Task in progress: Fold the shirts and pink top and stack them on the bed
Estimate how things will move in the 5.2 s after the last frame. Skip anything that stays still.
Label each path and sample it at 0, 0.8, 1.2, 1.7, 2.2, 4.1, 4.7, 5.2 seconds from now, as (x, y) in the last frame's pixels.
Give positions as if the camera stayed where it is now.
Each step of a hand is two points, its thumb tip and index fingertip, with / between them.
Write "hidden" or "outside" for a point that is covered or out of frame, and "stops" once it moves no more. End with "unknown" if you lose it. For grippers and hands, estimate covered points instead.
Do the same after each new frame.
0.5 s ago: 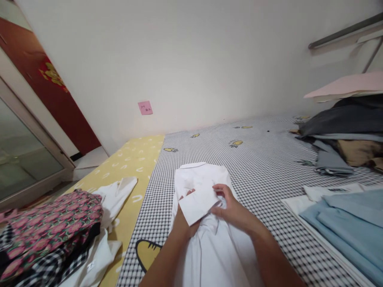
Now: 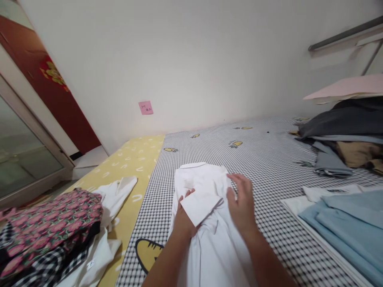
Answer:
white collared shirt: (209, 230) (206, 249) outside outside outside (211, 246) (213, 250) (213, 251)
right hand: (234, 190)/(230, 178) (206, 212)/(202, 192) outside outside outside (255, 258)/(256, 233) (205, 261)/(201, 237) (206, 261)/(203, 237)

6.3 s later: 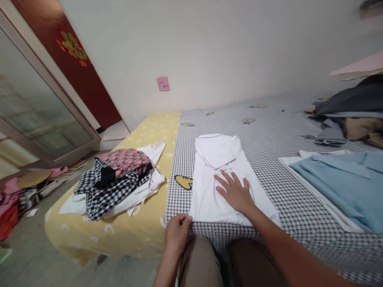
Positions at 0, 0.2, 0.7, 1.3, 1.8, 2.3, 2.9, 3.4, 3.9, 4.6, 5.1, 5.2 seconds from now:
left hand: (191, 216)/(192, 224) (181, 206)/(184, 207) (217, 188)/(214, 177) (214, 188)/(219, 177) (213, 187)/(218, 177) (214, 189)/(220, 179) (214, 190)/(218, 176) (215, 188)/(212, 175) (205, 188)/(204, 179) (192, 214)/(198, 199) (195, 195)/(197, 186) (195, 203)/(197, 191)
right hand: (218, 186)/(215, 176) (217, 186)/(215, 175) (218, 184)/(215, 174) (292, 227)/(281, 218) (267, 218)/(256, 216) (275, 215)/(273, 225) (229, 186)/(226, 175) (233, 188)/(225, 177) (232, 185)/(228, 175) (277, 217)/(256, 203) (278, 214)/(258, 203) (284, 219)/(263, 208)

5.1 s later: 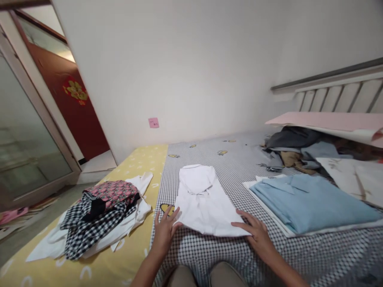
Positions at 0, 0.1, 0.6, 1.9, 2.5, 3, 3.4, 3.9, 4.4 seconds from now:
white collared shirt: (203, 203) (203, 205) (203, 259) (196, 218) (197, 219) (198, 217) (198, 221) (200, 218) (196, 217)
left hand: (180, 222)/(181, 213) (179, 228)/(181, 217) outside (169, 195)/(177, 202) (173, 240)/(166, 223) (180, 202)/(183, 187) (181, 207)/(177, 199) (183, 206)/(179, 201) (160, 258)/(160, 260)
right hand: (246, 233)/(232, 225) (249, 236)/(234, 229) outside (193, 205)/(192, 198) (193, 207)/(191, 199) (191, 207)/(190, 198) (198, 203)/(197, 193) (216, 200)/(214, 193) (214, 241)/(207, 221)

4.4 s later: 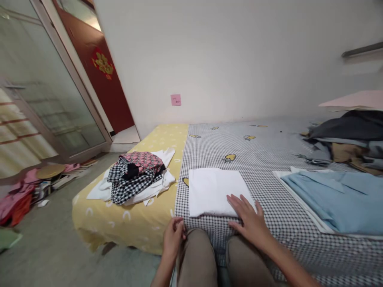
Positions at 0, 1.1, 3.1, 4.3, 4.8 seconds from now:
white collared shirt: (217, 192) (220, 193) (219, 192) (228, 202) (223, 223)
left hand: (184, 217)/(183, 219) (192, 217)/(188, 214) unknown
right hand: (234, 216)/(229, 198) (250, 219)/(254, 219) (204, 217)/(202, 192) (279, 217)/(266, 216) (258, 250)/(253, 240)

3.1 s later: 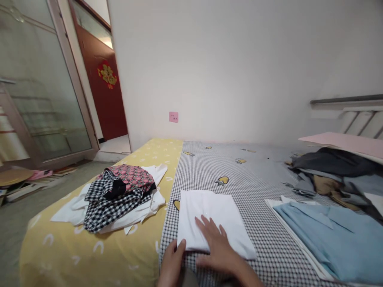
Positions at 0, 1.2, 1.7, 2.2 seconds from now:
white collared shirt: (212, 221) (222, 233) (217, 262) (218, 276)
right hand: (196, 253)/(194, 219) (278, 257)/(264, 254) outside outside

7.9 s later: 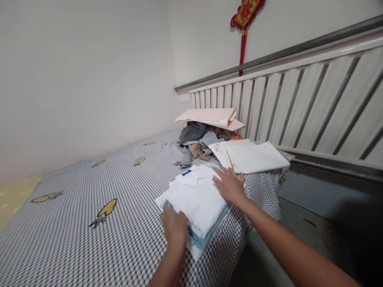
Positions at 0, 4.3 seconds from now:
left hand: (180, 205)/(167, 196) outside

